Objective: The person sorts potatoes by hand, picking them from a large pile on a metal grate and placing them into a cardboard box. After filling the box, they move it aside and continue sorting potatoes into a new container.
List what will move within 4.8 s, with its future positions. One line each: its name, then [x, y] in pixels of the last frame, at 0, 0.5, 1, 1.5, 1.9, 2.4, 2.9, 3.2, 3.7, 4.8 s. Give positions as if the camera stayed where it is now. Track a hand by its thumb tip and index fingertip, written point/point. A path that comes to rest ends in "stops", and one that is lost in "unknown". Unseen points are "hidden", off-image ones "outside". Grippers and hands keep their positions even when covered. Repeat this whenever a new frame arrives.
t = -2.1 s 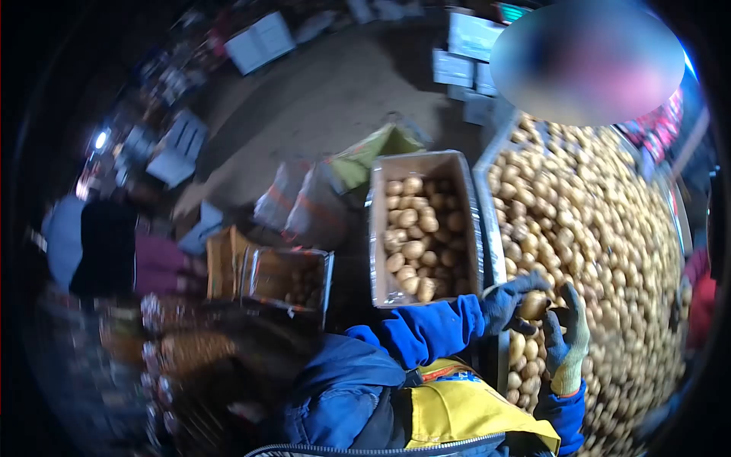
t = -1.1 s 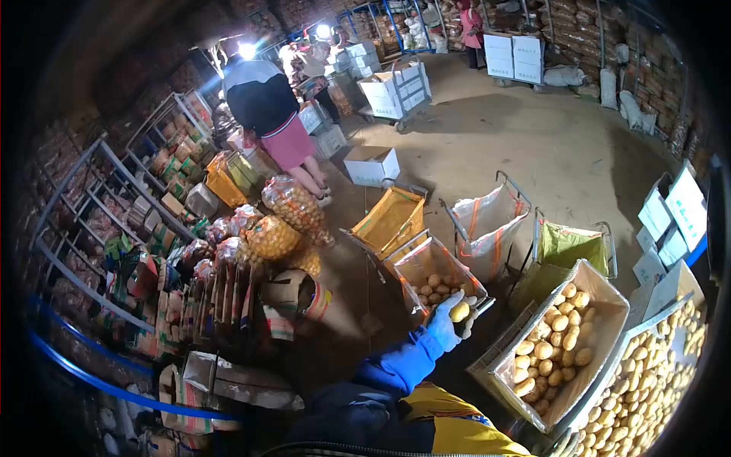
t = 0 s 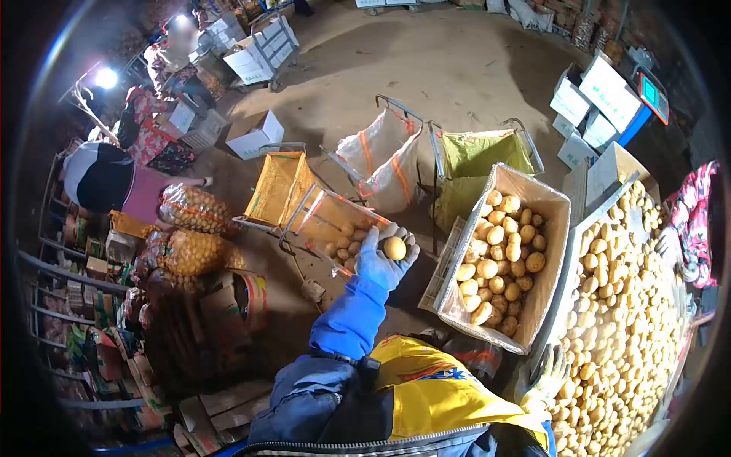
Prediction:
round yellow potato: [394, 248] [282, 189] hidden hidden hidden hidden hidden hidden hidden hidden
left hand: [373, 229]/[392, 228] [277, 195]/[297, 185] [411, 255]/[424, 263] [406, 285]/[423, 295] [401, 290]/[417, 312] [408, 302]/[419, 332] [413, 306]/[422, 336] [418, 310]/[425, 340] [422, 327]/[418, 357] [526, 376]/[541, 357]
right hand: [529, 371]/[552, 347] [531, 368]/[555, 350] [536, 345]/[559, 329] [534, 346]/[556, 331] [533, 347]/[554, 332] [532, 347]/[554, 333] [536, 346]/[557, 333] [536, 349]/[556, 336] [546, 351]/[559, 336] [529, 433]/[554, 424]

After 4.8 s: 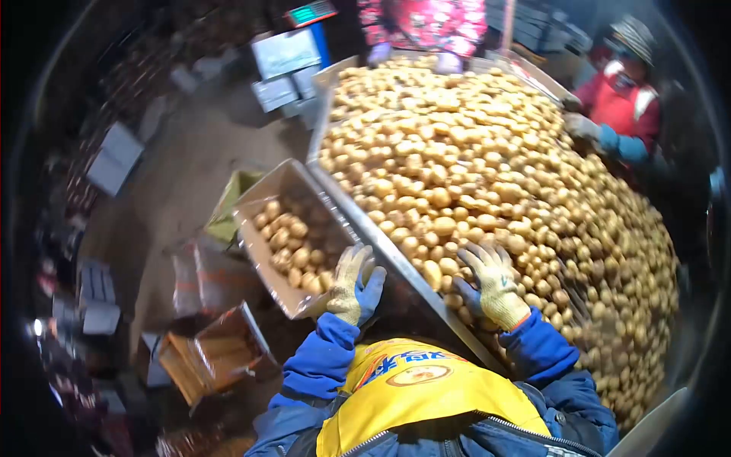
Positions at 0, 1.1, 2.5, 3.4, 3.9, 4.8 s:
large oval potato: hidden hidden [425, 165] [360, 204] [306, 236] hidden
tan potato: hidden hidden [470, 131] [363, 187] [293, 216] hidden
left hand: [378, 272]/[367, 251] [465, 225]/[473, 191] [426, 170]/[429, 168] [350, 173]/[372, 183] [281, 212]/[297, 210] [389, 226]/[381, 199]
right hand: [459, 284]/[463, 254] [487, 207]/[485, 184] [465, 133]/[474, 125] [418, 126]/[423, 110] [360, 204]/[354, 185] [440, 231]/[441, 198]

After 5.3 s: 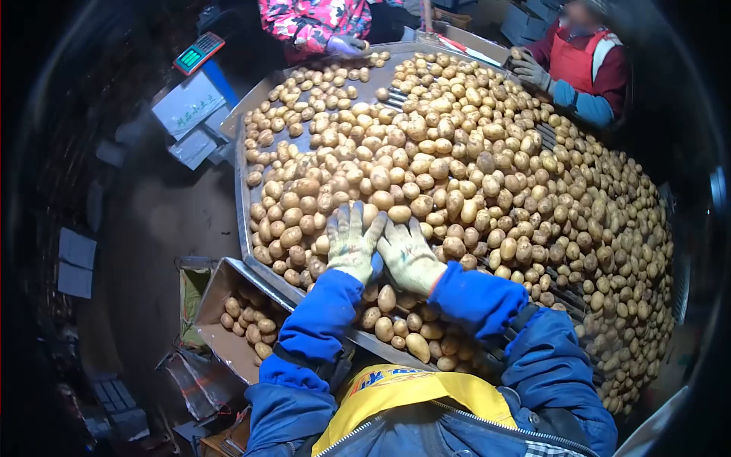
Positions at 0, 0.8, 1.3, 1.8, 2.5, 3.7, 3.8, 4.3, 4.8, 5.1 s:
round tan potato: hidden hidden [443, 126] [414, 128] [345, 251] hidden hidden hidden hidden hidden
left hand: [378, 250]/[382, 214] [346, 280]/[322, 255] [346, 279]/[323, 255] [343, 279]/[321, 255] [342, 275]/[342, 253] [228, 335]/[219, 327] [266, 317]/[246, 308] [401, 320]/[387, 277] [375, 271]/[369, 244] [371, 285]/[361, 266]
right hand: [390, 258]/[378, 233] [466, 175]/[482, 165] [436, 138]/[442, 121] [422, 133]/[412, 116] [355, 255]/[346, 233] [453, 267]/[458, 242] [455, 287]/[463, 251] [432, 305]/[424, 268] [386, 260]/[381, 239] [416, 206]/[424, 202]

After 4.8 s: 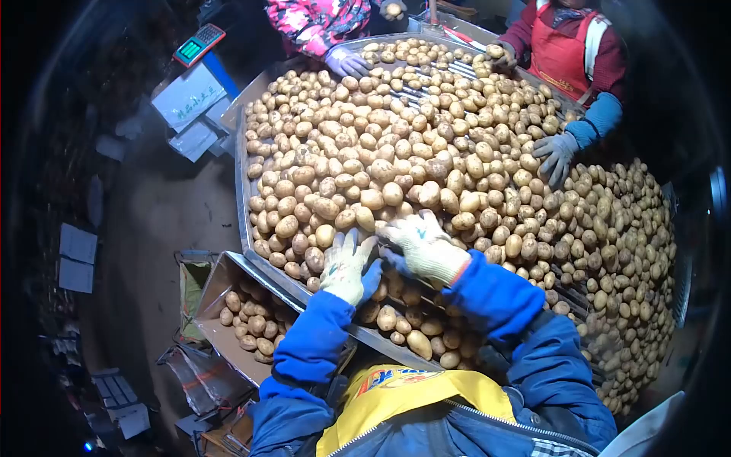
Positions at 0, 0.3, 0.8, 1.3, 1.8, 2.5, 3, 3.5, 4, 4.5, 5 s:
brown blemished potato: hidden [425, 194] [390, 252] [340, 327] [330, 349] [246, 411] hidden hidden hidden hidden hidden
left hand: [378, 266]/[372, 239] [374, 281]/[364, 261] [365, 286]/[356, 272] [365, 335]/[332, 300] [355, 359]/[315, 334] [247, 407]/[241, 403] [186, 390]/[184, 389] [417, 336]/[421, 301] [386, 237]/[382, 216] [362, 286]/[348, 264] [364, 284]/[345, 263]
right hand: [389, 255]/[384, 233] [420, 200]/[429, 196] [410, 198]/[413, 175] [337, 315]/[336, 328] [329, 353]/[324, 354] [357, 363]/[330, 341] [355, 366]/[330, 347] [461, 340]/[462, 301] [398, 253]/[396, 224] [455, 167]/[466, 148] [421, 239]/[424, 209]

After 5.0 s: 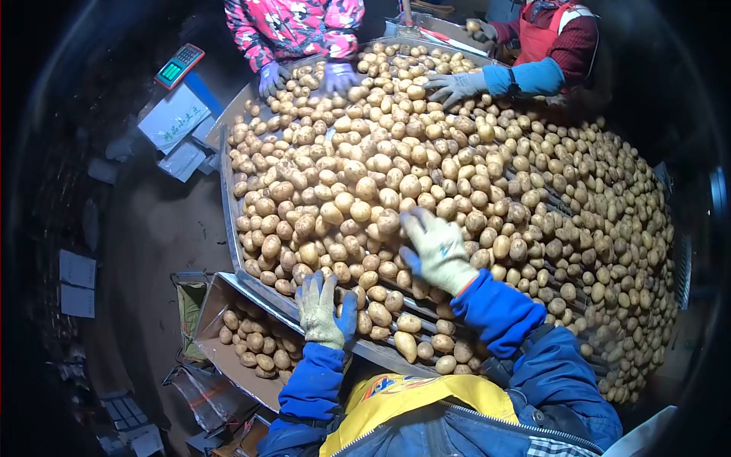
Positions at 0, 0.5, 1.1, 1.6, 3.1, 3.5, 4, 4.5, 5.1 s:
small yellow potato: hidden hidden hidden hidden hidden hidden [477, 183] [422, 269] hidden
left hand: [353, 298]/[333, 278] [350, 297]/[330, 277] [352, 300]/[332, 278] [350, 298]/[331, 277] [346, 296]/[327, 279] [343, 296]/[327, 278] [347, 297]/[329, 277] [376, 294]/[399, 271] [362, 304]/[366, 291]
right hand: [406, 250]/[407, 219] [496, 202]/[512, 182] [403, 290]/[413, 247] [484, 277]/[505, 251] [404, 305]/[393, 273] [465, 212]/[470, 190] [476, 191]/[474, 183] [437, 270]/[435, 239] [457, 258]/[429, 249]

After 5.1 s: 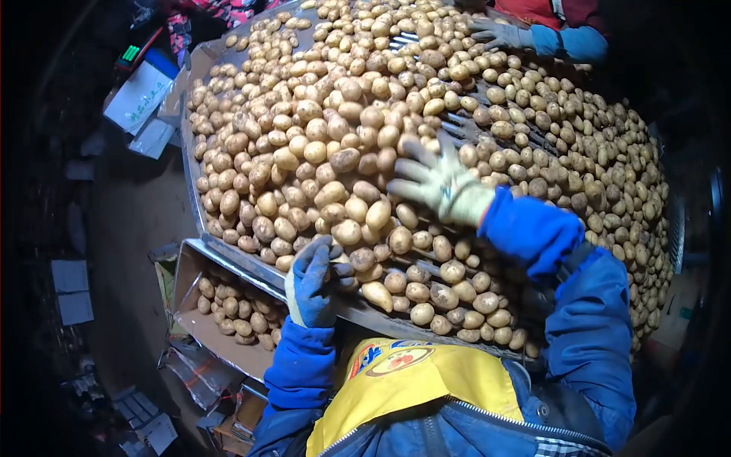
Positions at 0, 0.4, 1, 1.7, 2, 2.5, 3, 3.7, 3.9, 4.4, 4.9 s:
small yellow potato: hidden hidden hidden [385, 282] [385, 291] [390, 293] [386, 303] [377, 302] [388, 308] [421, 310] [420, 304]
small yellow potato: hidden hidden [394, 283] [402, 277] [402, 283] [404, 274] [403, 283] [391, 281] [402, 287] [427, 291] [428, 285]
left hand: [318, 253]/[325, 239] [314, 272]/[321, 257] [383, 260]/[411, 258] [388, 270]/[407, 248] [391, 266]/[405, 246] [384, 265]/[406, 251] [391, 286]/[411, 262] [391, 292]/[397, 257] [392, 286]/[408, 262] [403, 278]/[429, 268] [407, 269]/[432, 266]
right hand: [427, 197]/[394, 187] [457, 124]/[446, 97] [447, 224]/[457, 218] [436, 175]/[439, 152] [443, 202]/[441, 186] [490, 203]/[505, 180] [459, 242]/[461, 216] [484, 251]/[487, 233] [474, 272]/[478, 247] [486, 260]/[487, 244] [479, 272]/[489, 252]

